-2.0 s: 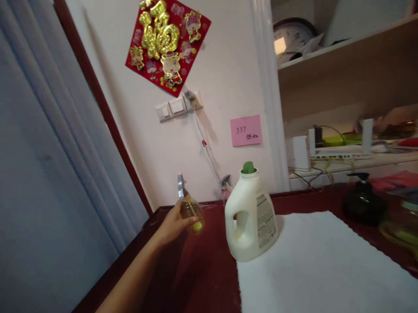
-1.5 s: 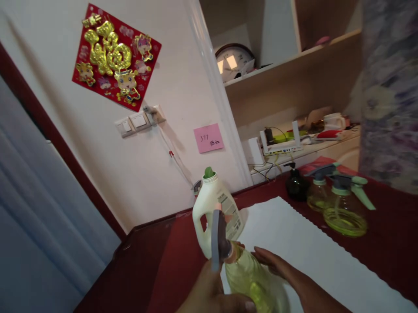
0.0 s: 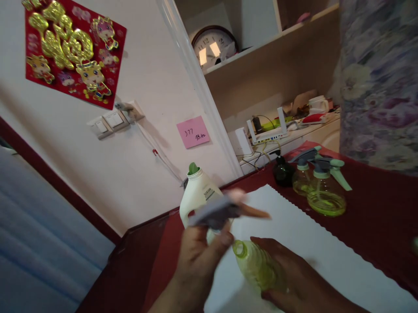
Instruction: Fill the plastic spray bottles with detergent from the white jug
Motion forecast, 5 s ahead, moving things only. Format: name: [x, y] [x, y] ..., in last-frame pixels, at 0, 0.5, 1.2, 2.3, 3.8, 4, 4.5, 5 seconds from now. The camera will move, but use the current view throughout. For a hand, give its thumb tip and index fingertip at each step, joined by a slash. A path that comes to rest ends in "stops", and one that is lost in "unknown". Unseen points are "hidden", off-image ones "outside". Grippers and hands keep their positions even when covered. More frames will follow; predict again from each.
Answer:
yellow-green plastic bottle: [260, 267] [264, 268] [266, 250] [265, 238] [256, 225] stops
gray and peach spray head: [221, 213] [113, 223] [162, 270] [169, 282] stops
white detergent jug: [201, 196] [201, 196] [201, 196] [201, 196] [179, 230] [182, 238] [189, 234] [189, 227]
left hand: [228, 229]/[226, 214] [114, 229]/[129, 222] [162, 274]/[164, 271] [158, 264]/[162, 249] [164, 217]/[158, 202] [170, 225]/[167, 207] [183, 226]/[185, 206] [187, 224]/[190, 203]
right hand: [267, 292]/[247, 241] [266, 280]/[255, 241] [266, 261]/[263, 227] [261, 248]/[261, 216] [257, 237]/[255, 208] stops

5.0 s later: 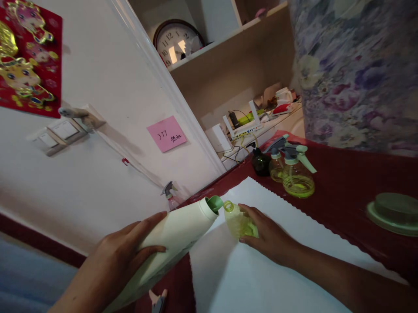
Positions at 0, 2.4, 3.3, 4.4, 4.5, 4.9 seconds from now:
white detergent jug: [160, 250] [149, 239] [147, 242] [144, 244] stops
left hand: [163, 243]/[166, 217] [149, 249]/[173, 213] [148, 246]/[173, 215] [142, 245]/[168, 217] stops

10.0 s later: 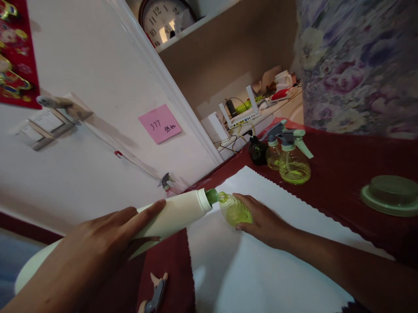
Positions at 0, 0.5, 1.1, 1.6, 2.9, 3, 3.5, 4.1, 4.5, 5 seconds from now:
gray and peach spray head: [157, 292] [157, 292] [157, 292] [157, 292] [157, 292] [157, 292] [157, 292] [158, 302] [116, 272] [149, 165]
white detergent jug: [135, 232] [136, 233] [156, 238] [154, 214] [185, 195] stops
left hand: [137, 235]/[161, 205] [137, 235]/[161, 206] [160, 228]/[166, 205] [148, 201]/[139, 187] [172, 200]/[165, 195] [174, 200]/[166, 195] [124, 265]/[128, 260] outside/[159, 308] [122, 277]/[120, 260] [161, 173]/[159, 169]
right hand: [239, 225]/[231, 195] [239, 225]/[231, 195] [239, 224]/[233, 195] [240, 225]/[234, 197] [240, 222]/[238, 198] [240, 223]/[239, 198] [243, 224]/[241, 199] [242, 224]/[241, 198] [239, 223]/[236, 197] [239, 226]/[233, 196]

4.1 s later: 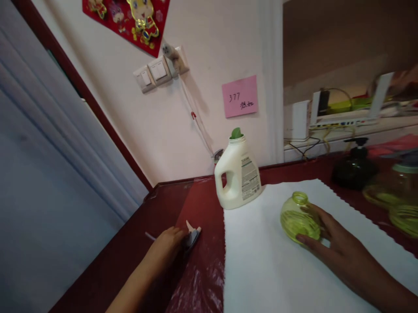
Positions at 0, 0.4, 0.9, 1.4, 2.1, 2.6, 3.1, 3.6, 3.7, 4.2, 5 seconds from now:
yellow-green plastic bottle: [300, 220] [298, 216] [296, 215] [297, 213] [299, 215] [301, 216] [310, 219] [304, 220] stops
gray and peach spray head: [190, 238] [188, 201] [285, 116] [290, 162] [294, 174] [297, 174] [300, 180] [300, 185] [300, 186] [296, 186] [297, 187]
left hand: [179, 242]/[189, 242] [191, 207]/[187, 194] [307, 131]/[273, 129] [302, 171]/[288, 166] [305, 185]/[292, 181] [308, 186]/[297, 182] [307, 190]/[302, 184] [315, 206]/[297, 184] [313, 207]/[298, 185] [312, 206]/[300, 189] [314, 197]/[300, 190]
right hand: [299, 229]/[304, 205] [298, 227]/[301, 200] [298, 230]/[298, 197] [298, 230]/[297, 196] [299, 229]/[297, 194] [299, 229]/[299, 193] [327, 182]/[293, 165] [300, 180]/[292, 186] [302, 181]/[293, 186] [303, 185]/[299, 192] [303, 185]/[294, 190]

